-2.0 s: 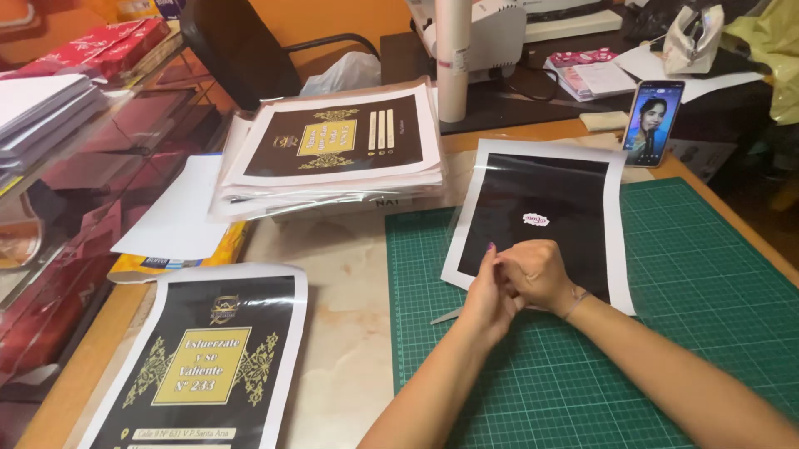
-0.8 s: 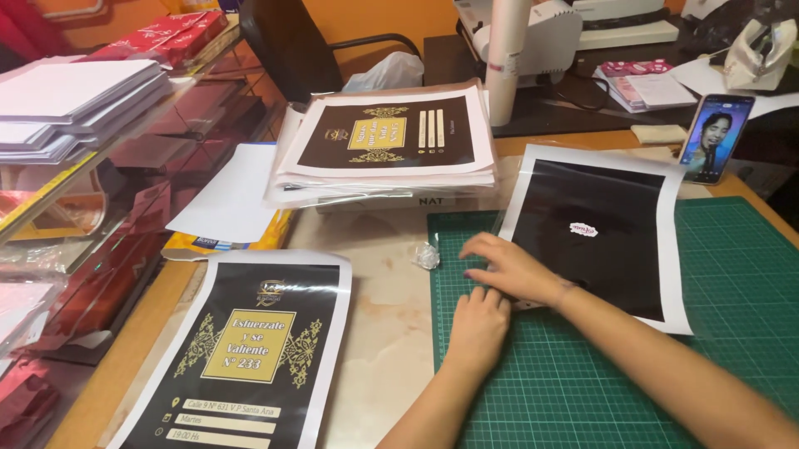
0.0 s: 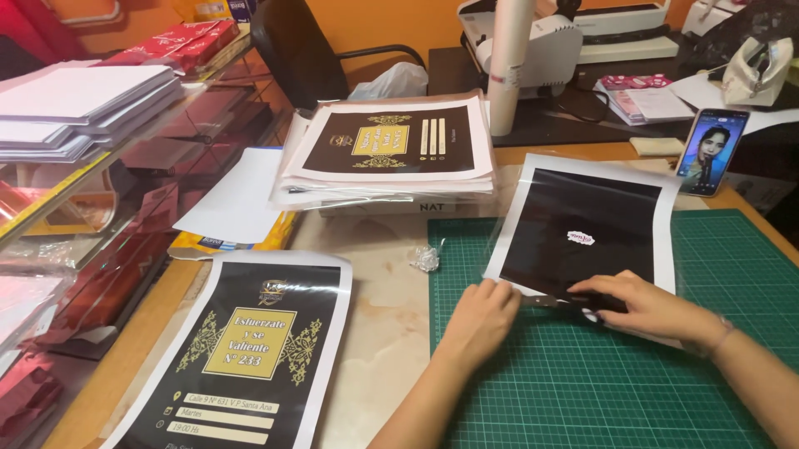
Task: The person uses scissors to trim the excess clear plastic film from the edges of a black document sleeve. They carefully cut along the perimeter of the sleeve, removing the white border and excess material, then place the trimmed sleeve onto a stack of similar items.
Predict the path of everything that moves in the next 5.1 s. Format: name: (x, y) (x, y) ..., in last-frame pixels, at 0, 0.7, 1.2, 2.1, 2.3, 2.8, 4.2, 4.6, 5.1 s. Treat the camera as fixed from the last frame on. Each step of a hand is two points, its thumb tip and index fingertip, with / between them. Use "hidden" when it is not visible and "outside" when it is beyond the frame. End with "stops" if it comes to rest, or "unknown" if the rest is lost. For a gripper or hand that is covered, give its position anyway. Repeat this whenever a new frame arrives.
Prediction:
black laminated sheet with white border and small logo: (582, 241) (581, 243) (556, 293) (495, 346) (488, 337) (469, 319) (483, 350) (485, 360) (484, 363)
black-handled scissors: (564, 302) (648, 259) (664, 248) (686, 287) (657, 256) (584, 177) (634, 282) (653, 289) (639, 291)
left hand: (509, 308)/(511, 301) (534, 297)/(535, 298) (450, 326)/(477, 328) (474, 245)/(454, 227) (450, 224)/(437, 242) (391, 214)/(404, 217) (439, 241)/(443, 237) (436, 250)/(436, 250) (436, 256)/(437, 256)
right hand: (601, 316)/(569, 292) (668, 289)/(658, 273) (669, 279)/(689, 248) (642, 311)/(646, 303) (626, 286)/(631, 274) (577, 218)/(579, 204) (651, 324)/(667, 306) (667, 337)/(689, 313) (651, 329)/(675, 315)

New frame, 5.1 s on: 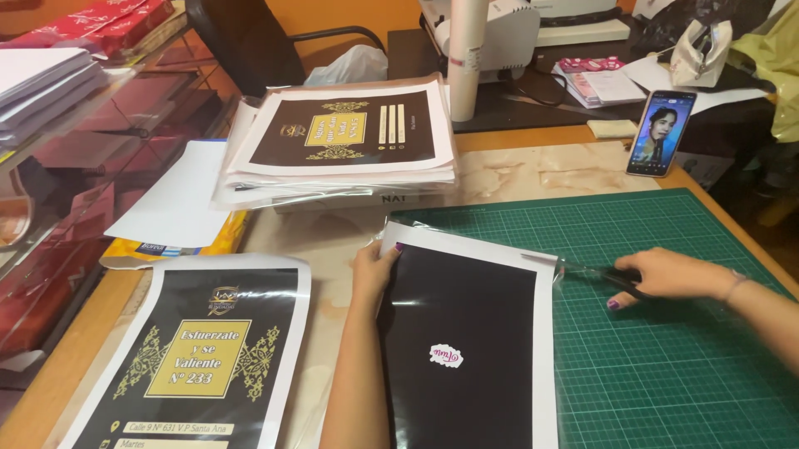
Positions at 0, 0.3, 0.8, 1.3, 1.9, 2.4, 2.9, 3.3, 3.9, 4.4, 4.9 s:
black-handled scissors: (597, 272) (591, 267) (593, 263) (594, 263) (585, 256) (586, 254) (648, 242) (617, 267) (582, 235) (643, 271) (629, 274)
left hand: (399, 248)/(400, 248) (398, 249)/(399, 248) (400, 249)/(401, 247) (401, 248)/(400, 252) (400, 247)/(402, 246) (401, 246)/(404, 245) (402, 247)/(403, 247) (403, 247)/(404, 241) (559, 268)/(560, 263) (550, 252)/(546, 256) (547, 253)/(550, 257)
right hand: (608, 308)/(630, 293) (605, 300)/(623, 286) (605, 298)/(629, 278) (608, 297)/(635, 277) (600, 289)/(623, 270) (600, 287)/(616, 272) (651, 270)/(656, 262) (635, 308)/(629, 281) (560, 271)/(564, 255) (658, 308)/(650, 291) (648, 312)/(663, 297)

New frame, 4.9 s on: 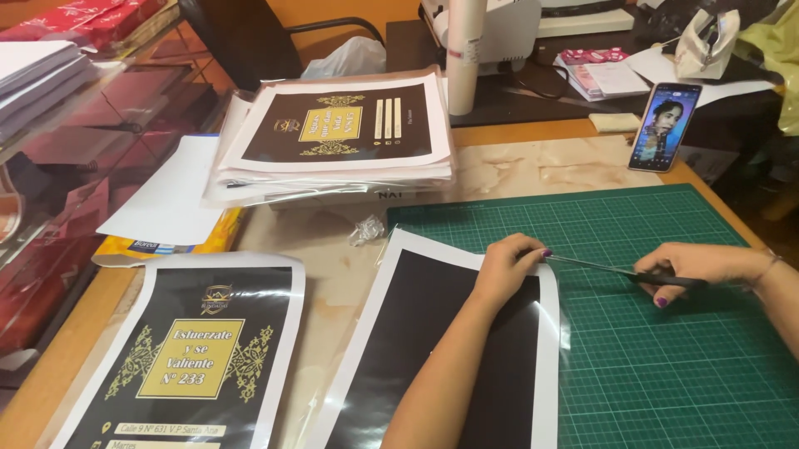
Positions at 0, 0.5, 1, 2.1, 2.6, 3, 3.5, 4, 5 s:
black laminated sheet with white border and small logo: (443, 353) (446, 353) (448, 358) (461, 361) (465, 360) (466, 361) (467, 362) (468, 363) (491, 376)
black-handled scissors: (628, 273) (643, 264) (641, 283) (595, 278) (598, 278) (599, 275) (579, 265) (566, 264) (563, 266)
left hand: (545, 251)/(547, 255) (531, 232)/(541, 214) (399, 241)/(372, 217) (411, 248)/(409, 249) (416, 244)/(416, 254) (415, 243)/(416, 254) (417, 244)/(418, 254) (421, 244)/(423, 251) (458, 249)/(458, 260)
right hand: (647, 312)/(662, 297) (658, 300)/(650, 288) (668, 324)/(679, 299) (607, 310)/(625, 298) (604, 314)/(636, 299) (608, 306)/(639, 297) (598, 292)/(612, 293) (582, 285)/(600, 285) (577, 290)/(594, 289)

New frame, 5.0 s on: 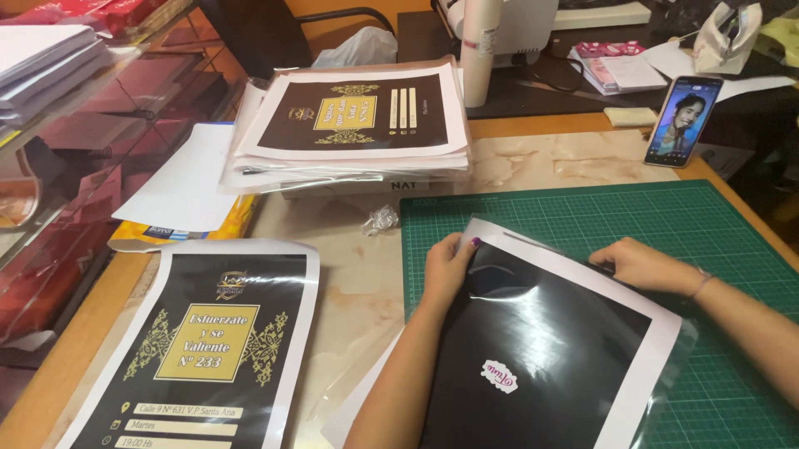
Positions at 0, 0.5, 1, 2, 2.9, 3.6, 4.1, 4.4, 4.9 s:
black laminated sheet with white border and small logo: (506, 367) (508, 369) (511, 375) (451, 373) (447, 355) (474, 341) (478, 343) (477, 342) (481, 353)
black-handled scissors: (579, 259) (569, 256) (555, 254) (613, 215) (689, 208) (601, 241) (661, 249) (653, 240) (617, 241)
thin white strip of laminated border: hidden hidden hidden (590, 158) (556, 230) (556, 230) (556, 230) (556, 230) (564, 212)
left hand: (475, 240)/(475, 251) (465, 235)/(474, 244) (477, 241)/(487, 248) (537, 265)/(518, 271) (467, 249)/(466, 235) (384, 256)/(375, 248) (384, 262)/(375, 246) (418, 254)/(418, 235) (564, 259)/(562, 230)
right hand: (594, 283)/(611, 283) (576, 278)/(603, 275) (568, 279)/(588, 276) (618, 246)/(628, 242) (695, 244)/(716, 222) (585, 271)/(593, 256) (667, 288)/(679, 276) (643, 262)/(649, 275) (591, 280)/(599, 260)

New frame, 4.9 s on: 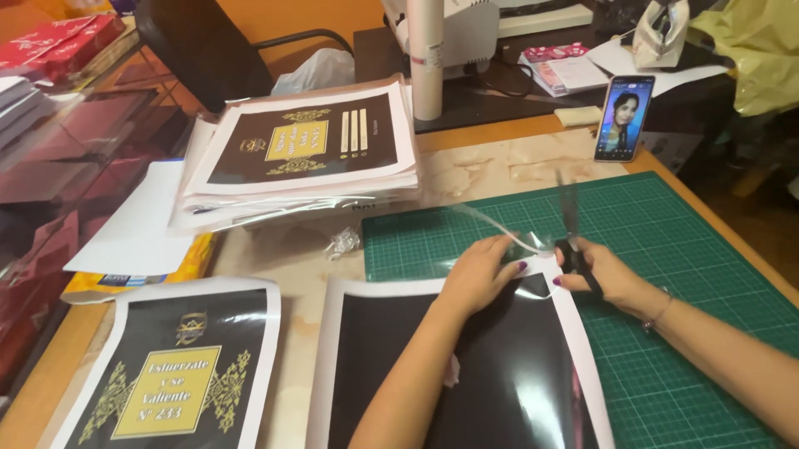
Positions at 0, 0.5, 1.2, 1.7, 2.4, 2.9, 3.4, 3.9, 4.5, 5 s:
black laminated sheet with white border and small logo: (454, 367) (466, 380) (463, 383) (468, 384) (466, 384) (457, 386) (466, 383) (467, 376) (475, 375) (473, 366)
black-handled scissors: (572, 242) (577, 232) (551, 207) (551, 202) (603, 292) (576, 284) (602, 282) (610, 290) (596, 286) (557, 245)
thin white strip of laminated border: (499, 227) (452, 297) (501, 205) (511, 214) (509, 217) (468, 223) (493, 215) (540, 189) (610, 208) (671, 207)
left hand: (521, 266)/(517, 237) (530, 253)/(523, 261) (540, 266)/(531, 259) (554, 258)/(542, 250) (527, 236)/(520, 239) (515, 254)/(506, 222) (518, 241)/(525, 220) (538, 228)/(563, 216) (593, 258)/(586, 251) (649, 264)/(592, 225)
right hand: (552, 282)/(558, 262) (570, 271)/(576, 257) (535, 241)/(545, 227) (530, 237)/(538, 218) (598, 326)/(625, 322) (564, 312)/(593, 315) (598, 315)/(621, 313) (605, 324)/(632, 323) (570, 292)/(591, 298) (582, 295)/(596, 301)

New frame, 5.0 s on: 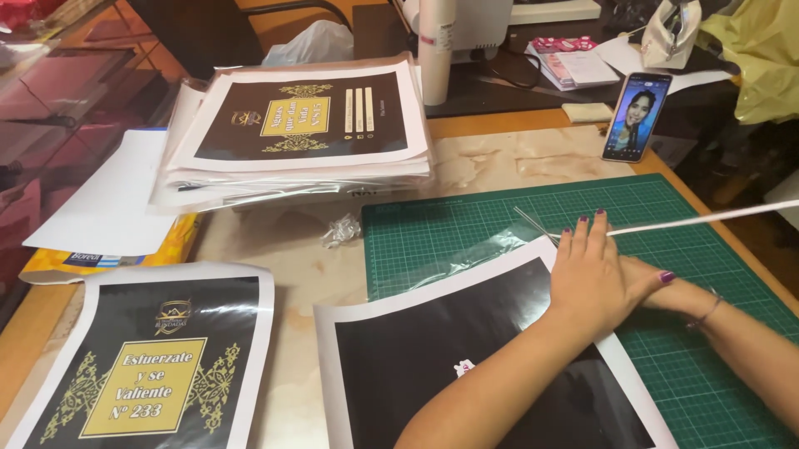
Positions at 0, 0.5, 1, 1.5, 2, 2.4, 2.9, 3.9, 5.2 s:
black laminated sheet with white border and small logo: (474, 369) (470, 369) (472, 376) (487, 373) (484, 372) (483, 368) (489, 360) (480, 354) (486, 363)
black-handled scissors: (562, 247) (553, 245) (599, 269) (629, 266) (663, 236) (581, 239) (614, 222) (652, 256) (672, 259)
thin white strip of laminated border: (699, 220) (674, 219) (587, 227) (517, 233) stops
left hand: (670, 277)/(606, 231) (644, 243)/(593, 211) (537, 191)/(515, 187) (529, 264)/(515, 244) (539, 264)/(527, 245) (478, 265)/(472, 251) (366, 306)/(338, 325) (363, 297)/(373, 292) (366, 296)/(374, 290)
right hand: (583, 299)/(598, 306) (598, 298)/(610, 306) (591, 301)/(626, 297) (648, 297)/(651, 301) (675, 275)/(694, 271) (570, 269)/(578, 260) (584, 263)/(593, 250) (662, 302)/(673, 282) (703, 293)/(710, 282)

